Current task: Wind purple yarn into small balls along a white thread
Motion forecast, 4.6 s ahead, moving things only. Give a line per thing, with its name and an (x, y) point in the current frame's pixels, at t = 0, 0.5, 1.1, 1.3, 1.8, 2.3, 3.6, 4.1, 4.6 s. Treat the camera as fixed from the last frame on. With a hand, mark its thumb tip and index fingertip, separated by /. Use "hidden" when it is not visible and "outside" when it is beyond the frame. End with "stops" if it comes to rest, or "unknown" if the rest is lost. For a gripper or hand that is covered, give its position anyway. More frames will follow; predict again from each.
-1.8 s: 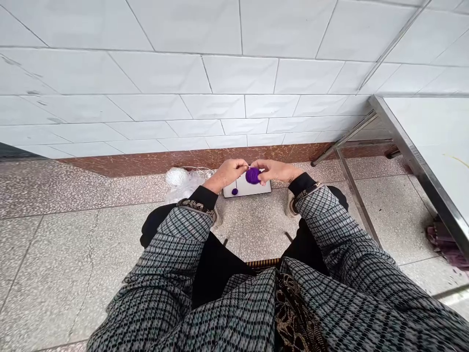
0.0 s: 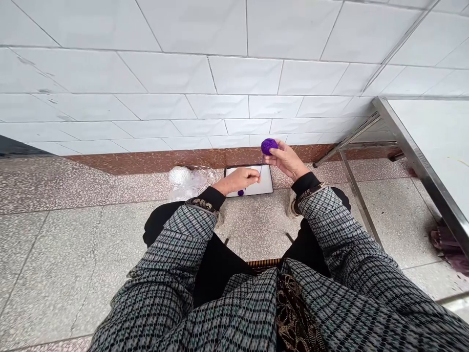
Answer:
large purple yarn ball: (269, 147) (266, 151) (266, 153) (272, 143) (267, 152) (260, 167) (264, 154) (263, 163) (268, 150)
small purple yarn ball: (240, 193) (244, 193) (246, 182) (250, 182) (258, 183) (256, 191) (269, 190) (263, 186) hidden
left hand: (257, 179)/(257, 184) (252, 171)/(252, 175) (250, 169)/(249, 173) (258, 181)/(256, 185) (251, 171)/(250, 176) (249, 171)/(249, 175) (250, 170)/(250, 174) (255, 180)/(254, 184) (259, 184)/(256, 188)
right hand: (263, 152)/(267, 145) (262, 157)/(263, 150) (264, 157)/(262, 151) (267, 143)/(273, 142) (264, 160)/(263, 150) (264, 172)/(259, 162) (264, 163)/(262, 152) (264, 169)/(263, 159) (265, 153)/(270, 146)

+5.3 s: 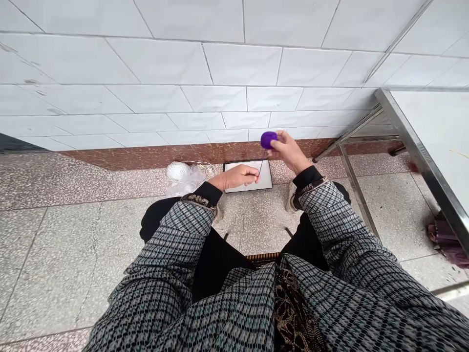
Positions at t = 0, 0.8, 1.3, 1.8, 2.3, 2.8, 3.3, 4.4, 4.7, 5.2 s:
large purple yarn ball: (269, 140) (261, 149) (270, 142) (259, 175) (259, 159) (272, 133) (259, 168) (261, 152) (258, 161) (260, 172)
small purple yarn ball: hidden hidden (250, 176) (250, 187) (248, 187) (237, 187) (233, 188) (230, 185) stops
left hand: (256, 178)/(253, 182) (257, 180)/(253, 184) (250, 168)/(247, 174) (250, 171)/(248, 176) (251, 175)/(249, 180) (251, 170)/(249, 176) (246, 167)/(245, 171) (254, 175)/(253, 180) (246, 165)/(246, 169) (250, 171)/(249, 175)
right hand: (265, 145)/(271, 138) (260, 150)/(266, 144) (270, 145)/(265, 138) (262, 177)/(256, 167) (258, 163)/(259, 154) (266, 137)/(268, 132) (262, 174)/(255, 163) (256, 157)/(263, 149) (259, 166)/(257, 156) (260, 174)/(258, 164)

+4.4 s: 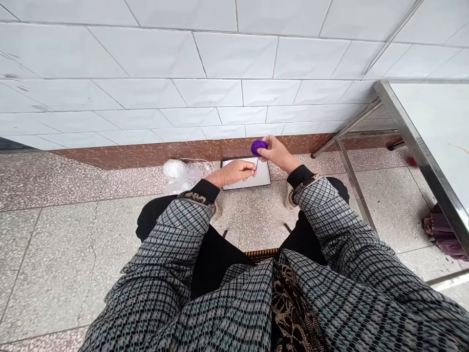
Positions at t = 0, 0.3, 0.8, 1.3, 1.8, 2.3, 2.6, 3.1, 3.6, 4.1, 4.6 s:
large purple yarn ball: (259, 148) (255, 157) (257, 169) (257, 157) (259, 151) (257, 160) (260, 146) (262, 133) (254, 147) (258, 153) (261, 144)
small purple yarn ball: (228, 182) (227, 181) (230, 181) (231, 181) (231, 182) (232, 183) (232, 178) (231, 171) (230, 164) hidden hidden
left hand: (252, 172)/(251, 176) (244, 161)/(244, 166) (248, 167)/(247, 172) (252, 173)/(250, 178) (253, 174)/(252, 179) (246, 165)/(245, 169) (253, 177)/(250, 181) (250, 168)/(248, 173) (244, 156)/(241, 160) (247, 158)/(245, 164) (253, 166)/(250, 172)
right hand: (254, 154)/(260, 145) (257, 162)/(254, 152) (258, 171)/(256, 161) (258, 162)/(259, 153) (258, 155)/(261, 147) (261, 163)/(255, 151) (258, 152)/(258, 142) (257, 136)/(260, 132) (257, 153)/(252, 143) (257, 159)/(256, 148) (258, 147)/(262, 139)

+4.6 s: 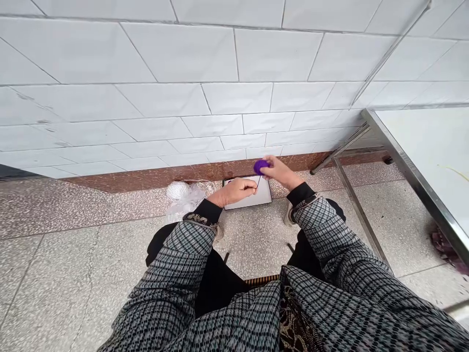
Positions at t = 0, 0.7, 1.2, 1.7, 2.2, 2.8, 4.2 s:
large purple yarn ball: (261, 167) (263, 153) (265, 159) (259, 166) (259, 172) (257, 177) (259, 164)
small purple yarn ball: hidden hidden hidden (234, 200) (241, 204) (245, 205) (225, 205)
left hand: (254, 189)/(252, 195) (251, 189)/(251, 194) (246, 182)/(245, 188) (244, 179)/(243, 184) (243, 179)/(243, 184) (244, 181)/(243, 187) (247, 183)/(246, 188)
right hand: (259, 170)/(262, 163) (263, 153)/(265, 150) (265, 164)/(260, 155) (260, 173)/(256, 163) (260, 179)/(254, 167) (259, 190)/(251, 178) (259, 169)/(256, 161)

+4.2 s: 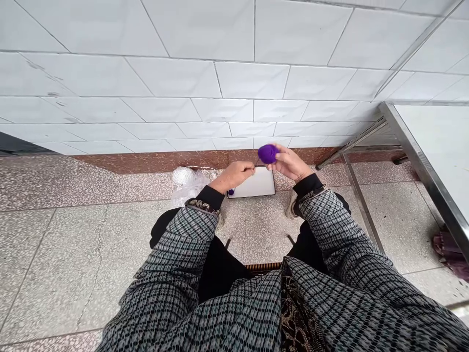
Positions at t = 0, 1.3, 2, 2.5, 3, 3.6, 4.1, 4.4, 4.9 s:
large purple yarn ball: (268, 154) (268, 156) (267, 149) (267, 151) (266, 160) (263, 165) (261, 180) (266, 153) (263, 163)
small purple yarn ball: (231, 193) (241, 193) (262, 190) (268, 191) (270, 188) (265, 179) (263, 182) (261, 184) (261, 189)
right hand: (268, 159)/(265, 150) (267, 161)/(263, 153) (267, 155)/(269, 148) (268, 158)/(268, 149) (269, 167)/(264, 155) (266, 172)/(262, 160) (263, 182)/(259, 173) (266, 155)/(268, 150) (266, 168)/(262, 159)

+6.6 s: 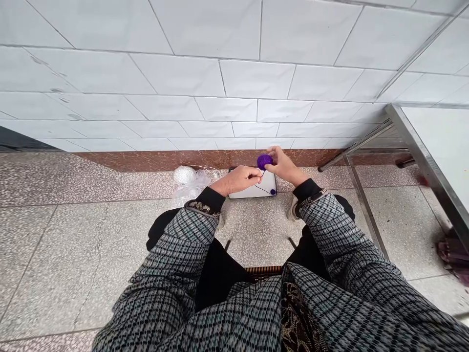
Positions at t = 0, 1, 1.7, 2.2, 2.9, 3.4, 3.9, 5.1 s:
large purple yarn ball: (263, 171) (264, 167) (269, 152) (271, 151) (269, 156) (267, 160) (264, 181) (267, 171)
small purple yarn ball: (273, 192) (271, 194) (270, 185) (268, 183) (263, 190) (257, 189) (243, 194) hidden
left hand: (259, 179)/(258, 184) (251, 169)/(251, 174) (260, 181)/(259, 187) (259, 181)/(257, 187) (260, 182)/(259, 188) (256, 170)/(255, 176) stops

